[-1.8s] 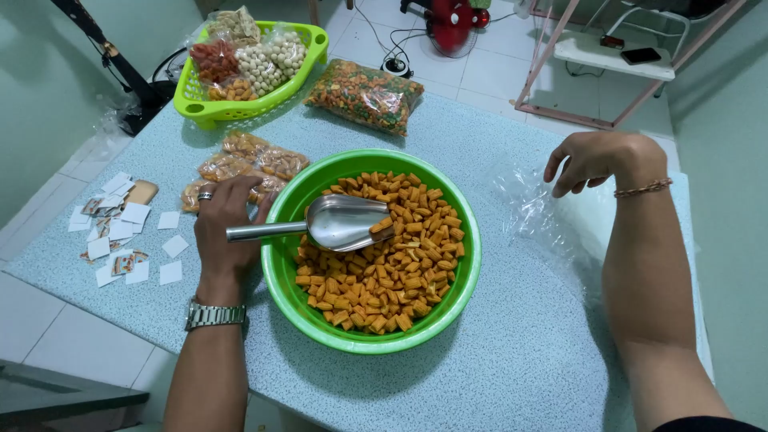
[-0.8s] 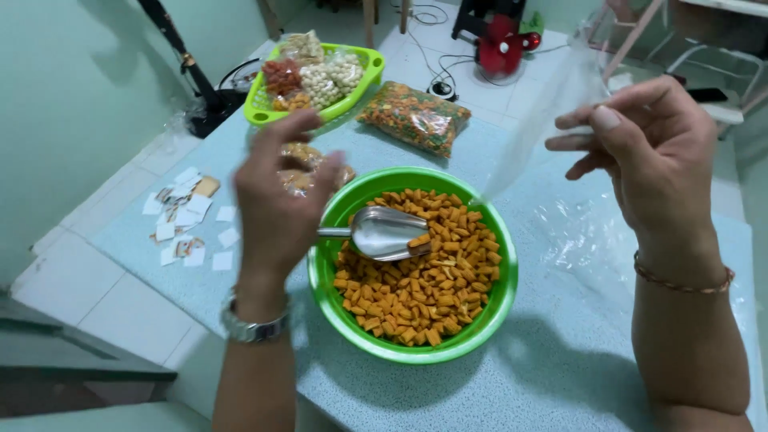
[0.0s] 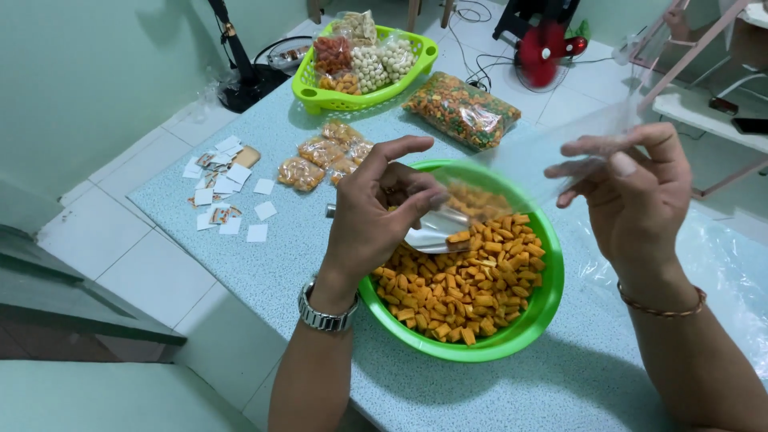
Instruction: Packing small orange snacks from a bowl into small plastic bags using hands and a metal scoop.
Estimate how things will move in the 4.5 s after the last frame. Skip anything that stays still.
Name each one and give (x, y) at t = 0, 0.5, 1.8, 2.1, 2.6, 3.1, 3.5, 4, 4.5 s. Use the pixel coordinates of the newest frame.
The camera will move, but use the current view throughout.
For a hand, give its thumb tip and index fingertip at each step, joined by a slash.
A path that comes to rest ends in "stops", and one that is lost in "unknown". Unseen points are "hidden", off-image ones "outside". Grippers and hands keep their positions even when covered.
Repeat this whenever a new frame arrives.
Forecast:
small clear plastic bag: (528, 162) (477, 261) (482, 225) (479, 223) (479, 207) (488, 232) (495, 244) (499, 262) (493, 237)
left hand: (445, 198)/(430, 142) (476, 254)/(464, 200) (459, 225)/(464, 203) (462, 246)/(468, 228) (421, 197)/(432, 197) (480, 282)/(494, 256) (478, 287)/(492, 278) (479, 296)/(504, 295) (474, 251)/(507, 225)
right hand: (611, 159)/(618, 153) (462, 321)/(496, 193) (465, 238)/(488, 178) (464, 230)/(486, 178) (477, 218)/(495, 167) (466, 247)/(490, 174) (478, 282)/(473, 186) (482, 303)/(448, 214) (516, 317)/(491, 188)

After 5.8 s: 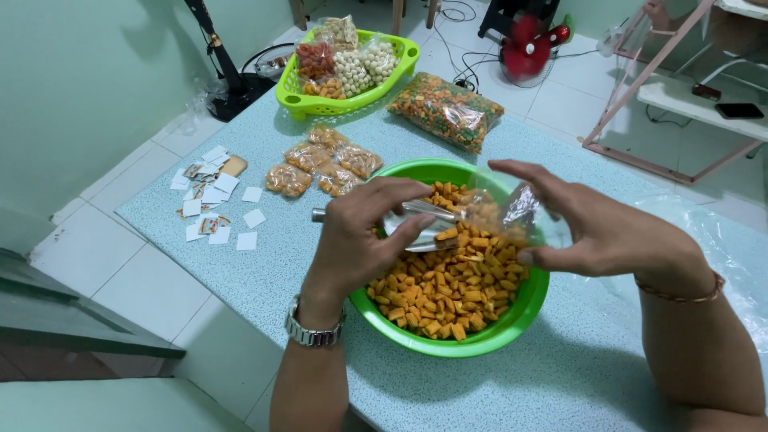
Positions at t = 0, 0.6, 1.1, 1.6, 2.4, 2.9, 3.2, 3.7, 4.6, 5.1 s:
metal scoop: (410, 228) (416, 222) (391, 233) (422, 235) (360, 214) (376, 209) (397, 211) (406, 204) (406, 198) (398, 199)
small clear plastic bag: (498, 208) (514, 179) (484, 160) (478, 160) (472, 196) (466, 211) (455, 215) (462, 209) (470, 210) (481, 205)
left hand: (431, 227)/(431, 193) (408, 263)/(395, 193) (368, 243)/(371, 222) (455, 269)/(412, 235) (361, 253)/(342, 179) (376, 243)/(371, 168) (396, 248)/(395, 182) (405, 241)/(398, 169) (403, 235)/(396, 161) (396, 242)/(382, 165)
right hand: (519, 259)/(485, 169) (508, 216)/(500, 139) (472, 198)/(510, 114) (467, 205)/(506, 119) (468, 224)/(480, 144) (473, 240)/(456, 169) (471, 241)/(447, 178) (466, 236)/(448, 170) (466, 226)/(451, 170) (478, 201)/(466, 163)

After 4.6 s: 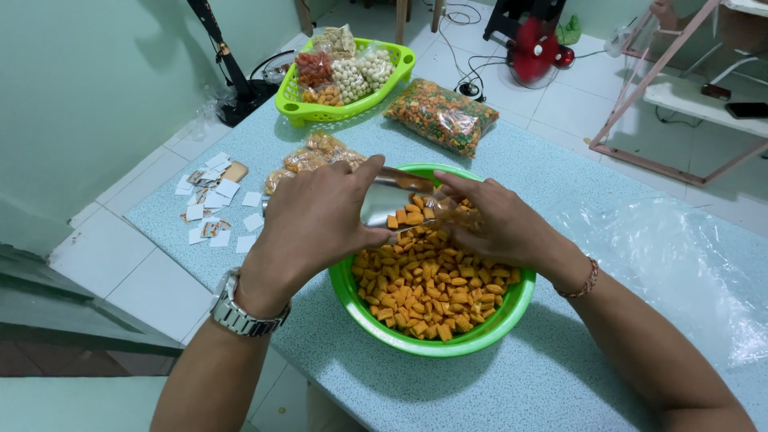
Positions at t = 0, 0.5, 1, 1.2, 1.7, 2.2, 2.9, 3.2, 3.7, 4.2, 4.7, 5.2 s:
metal scoop: (384, 202) (377, 202) (397, 234) (407, 238) (384, 249) stops
small clear plastic bag: (456, 212) (465, 207) (477, 203) (475, 206) (460, 209) (449, 218) (420, 220) (420, 218) (428, 189) stops
left hand: (384, 236)/(378, 166) (377, 243)/(365, 169) (403, 271)/(390, 207) (418, 275)/(400, 210) (434, 192)/(444, 183) (426, 214)/(431, 200) (377, 166)/(387, 163) (361, 157)/(369, 148) (405, 189)/(417, 187) (427, 221)/(423, 186) (428, 212)/(434, 184) (429, 219)/(428, 204)
right hand: (453, 228)/(436, 174) (463, 203)/(449, 167) (478, 182)/(483, 139) (480, 181)/(485, 138) (463, 186)/(471, 149) (455, 195)/(462, 163) (432, 244)/(419, 229) (436, 264)/(417, 207) (441, 234)/(438, 194) (441, 220)/(435, 180) (446, 212)/(434, 186) (446, 209)/(433, 196)

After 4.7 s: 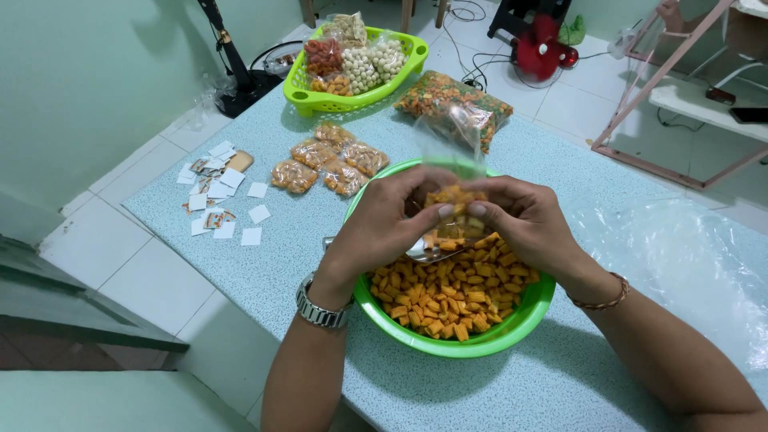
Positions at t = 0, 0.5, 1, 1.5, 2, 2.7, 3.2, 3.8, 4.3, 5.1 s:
small clear plastic bag: (454, 186) (452, 185) (454, 183) (469, 182) (479, 220) (479, 239) (488, 207) (468, 184) (464, 162) (461, 178)
left hand: (456, 206)/(462, 176) (456, 213)/(454, 198) (458, 202)/(455, 189) (458, 223)/(457, 194) (456, 259)/(468, 237) (450, 264)/(469, 251) (456, 253)/(467, 235) (457, 231)/(456, 205) (449, 220)/(455, 171) (459, 224)/(452, 200)
right hand: (470, 207)/(458, 179) (471, 203)/(457, 189) (462, 234)/(456, 192) (478, 202)/(464, 186) (532, 175)/(538, 125) (547, 157)/(561, 122) (618, 110)/(640, 74) (517, 184)/(508, 131) (462, 218)/(453, 193) (455, 218)/(451, 198)

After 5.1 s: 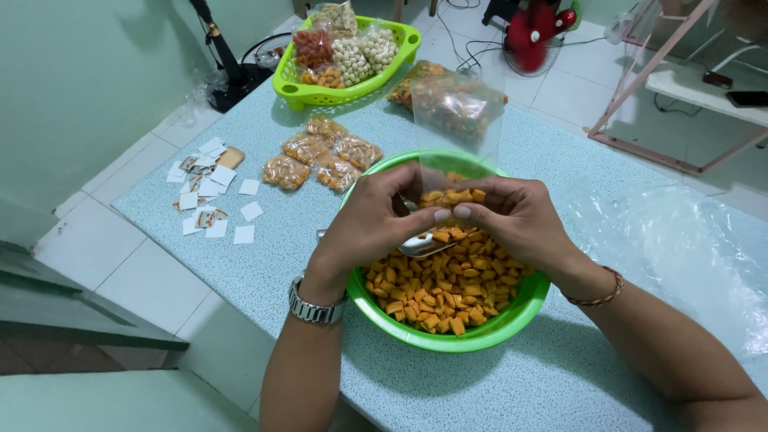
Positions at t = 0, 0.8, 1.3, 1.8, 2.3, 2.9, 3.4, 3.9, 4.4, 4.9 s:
right hand: (450, 209)/(446, 189) (445, 230)/(448, 177) (448, 227)/(450, 171) (452, 230)/(447, 169) (461, 209)/(454, 186) (460, 202)/(452, 180) (466, 193)/(452, 185) (463, 203)/(453, 182) (446, 232)/(448, 165) (461, 208)/(456, 169)

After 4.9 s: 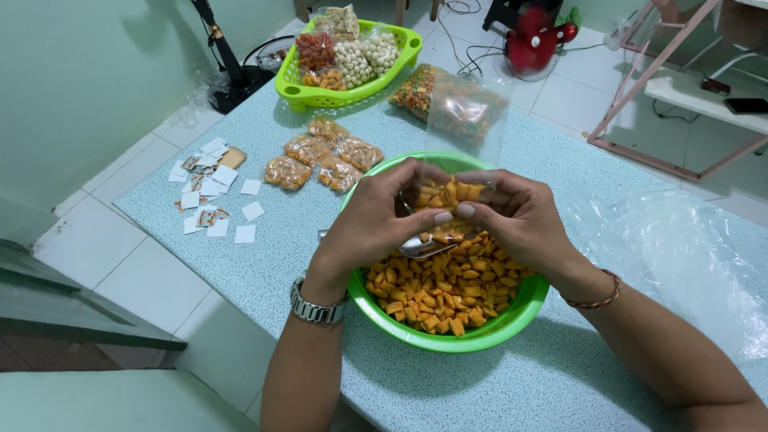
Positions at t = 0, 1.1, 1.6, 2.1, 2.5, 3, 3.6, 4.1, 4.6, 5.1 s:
small clear plastic bag: (458, 174) (463, 174) (464, 178) (459, 176) (462, 175) (455, 169) (475, 178) (470, 172) (455, 176) (457, 173)
left hand: (452, 224)/(450, 181) (449, 213)/(451, 186) (450, 215)/(449, 199) (439, 191)/(450, 179) (438, 189)/(449, 178) (428, 179)/(441, 171) (440, 216)/(442, 165) (441, 221)/(442, 166) (446, 218)/(447, 183) (450, 213)/(447, 183)
right hand: (460, 210)/(455, 172) (459, 209)/(456, 185) (457, 215)/(457, 197) (465, 198)/(455, 183) (461, 205)/(456, 177) (451, 217)/(446, 182) (449, 228)/(449, 174) (459, 220)/(454, 179) (456, 214)/(449, 190) (457, 214)/(449, 193)

